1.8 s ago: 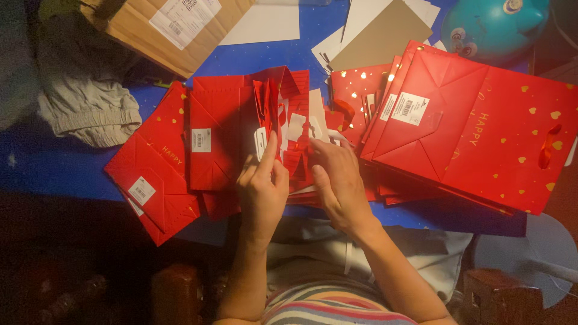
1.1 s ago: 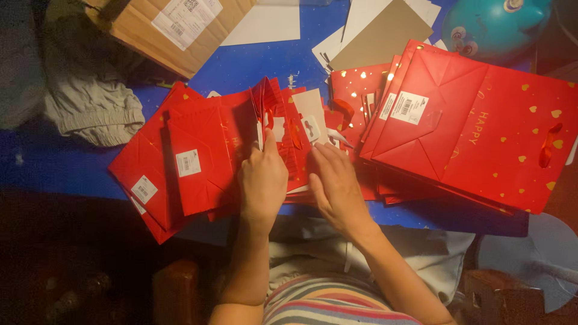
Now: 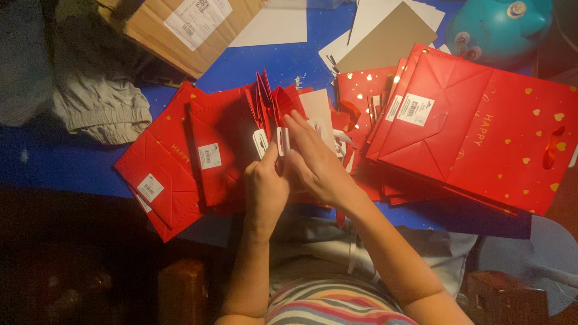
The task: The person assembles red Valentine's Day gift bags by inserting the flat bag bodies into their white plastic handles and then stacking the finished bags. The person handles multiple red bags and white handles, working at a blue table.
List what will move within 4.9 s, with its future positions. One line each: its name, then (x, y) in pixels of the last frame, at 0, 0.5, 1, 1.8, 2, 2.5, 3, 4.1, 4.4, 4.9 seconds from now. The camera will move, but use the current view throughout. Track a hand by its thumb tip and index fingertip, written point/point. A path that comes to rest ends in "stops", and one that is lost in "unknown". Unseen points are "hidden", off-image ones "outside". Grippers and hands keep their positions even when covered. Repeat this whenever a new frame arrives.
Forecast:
bunch of red gift bags with white hang tags: (246, 144) (246, 147) (249, 154) (257, 142) (258, 142) (258, 143) (254, 140) (257, 140) (252, 137) (264, 147)
left hand: (286, 158)/(280, 140) (285, 166)/(280, 142) (306, 174)/(287, 143) (299, 168)/(298, 132) (310, 176)/(298, 137) (304, 174)/(292, 133) (291, 182)/(281, 138) (282, 186)/(266, 140) (280, 185)/(261, 139) (314, 199)/(308, 174)
right hand: (291, 155)/(291, 117) (308, 165)/(299, 154) (319, 179)/(314, 154) (321, 187)/(326, 148) (311, 198)/(314, 158) (327, 161)/(322, 128) (309, 156)/(314, 153) (320, 158)/(323, 146) (319, 154)/(327, 119) (312, 157)/(330, 110)

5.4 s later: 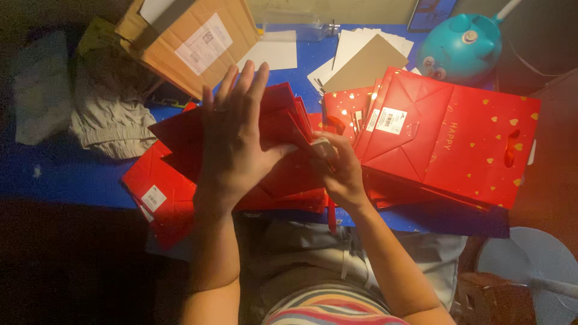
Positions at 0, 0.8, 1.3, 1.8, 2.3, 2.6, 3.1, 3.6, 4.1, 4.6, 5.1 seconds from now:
bunch of red gift bags with white hang tags: (244, 144) (245, 151) (241, 152) (236, 167) (238, 164) (270, 158) (443, 149) (456, 140) stops
red gift bag with gold hearts: hidden (309, 136) (309, 136) (309, 136) (309, 136) (309, 136) (309, 136) (309, 136) (271, 148) (267, 150) (265, 153)
left hand: (287, 146)/(261, 74) (289, 163)/(303, 125) (283, 166)/(304, 117) (281, 188)/(306, 139) (284, 174)/(304, 151) (327, 174)/(362, 141) (456, 223)/(485, 177) (382, 186)/(381, 170) (314, 181)/(297, 147) (296, 177)/(289, 167) (299, 167)/(288, 172)
right hand: (315, 161)/(318, 135) (301, 177)/(331, 130) (300, 183)/(311, 156) (296, 192)/(283, 170) (307, 192)/(319, 157) (331, 190)/(337, 176) (508, 163)/(549, 147) (401, 162)/(404, 150) (331, 188)/(331, 167) (310, 197)/(319, 162) (316, 154)/(302, 141)

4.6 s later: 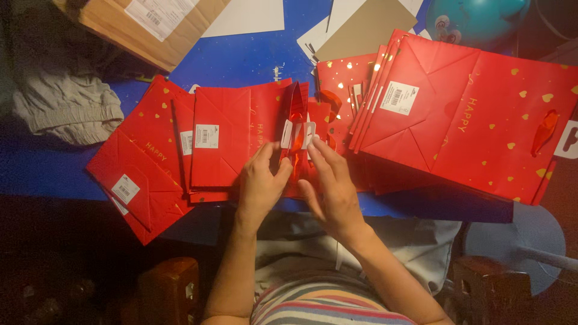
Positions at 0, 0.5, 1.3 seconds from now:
red gift bag with gold hearts: (248, 136) (247, 139) (236, 139)
left hand: (286, 157)/(278, 145) (289, 148)/(277, 153) (276, 159)/(264, 167)
right hand: (301, 182)/(312, 143) (308, 132)/(292, 115) (295, 160)/(280, 139)

